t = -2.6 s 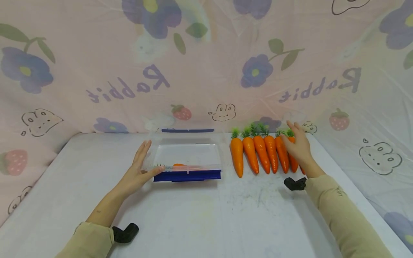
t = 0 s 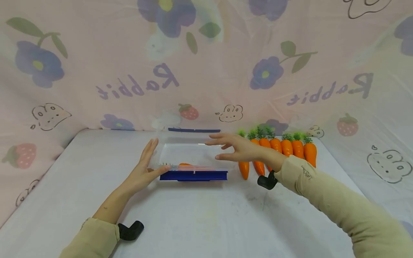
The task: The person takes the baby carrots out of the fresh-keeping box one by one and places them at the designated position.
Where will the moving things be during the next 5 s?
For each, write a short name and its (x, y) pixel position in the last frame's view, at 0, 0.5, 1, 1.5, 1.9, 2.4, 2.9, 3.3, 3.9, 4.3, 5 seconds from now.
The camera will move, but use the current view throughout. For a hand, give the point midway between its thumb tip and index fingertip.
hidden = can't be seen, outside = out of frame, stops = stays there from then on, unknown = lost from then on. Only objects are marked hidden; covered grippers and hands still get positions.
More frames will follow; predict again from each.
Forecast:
orange toy carrot with green leaves: (187, 167) (187, 167) (187, 167) (187, 167) (191, 161) (195, 158) (201, 150) (207, 146) (218, 142) (228, 141) (250, 142)
right hand: (212, 152) (206, 161) (192, 162) (188, 162) (186, 164) (192, 164) (198, 156) (205, 151) (214, 144) (224, 142) (247, 142)

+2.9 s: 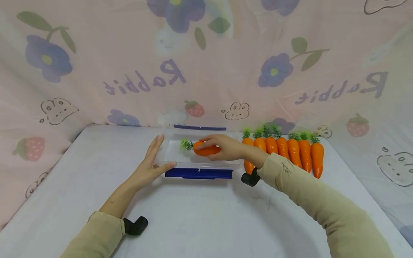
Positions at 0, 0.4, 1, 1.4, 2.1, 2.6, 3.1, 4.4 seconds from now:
orange toy carrot with green leaves: (206, 148) (213, 144) (225, 140) (235, 140) (257, 141) (275, 142) (292, 147) (328, 153)
right hand: (203, 154) (210, 149) (220, 143) (231, 141) (253, 141) (272, 141) (290, 144) (329, 148)

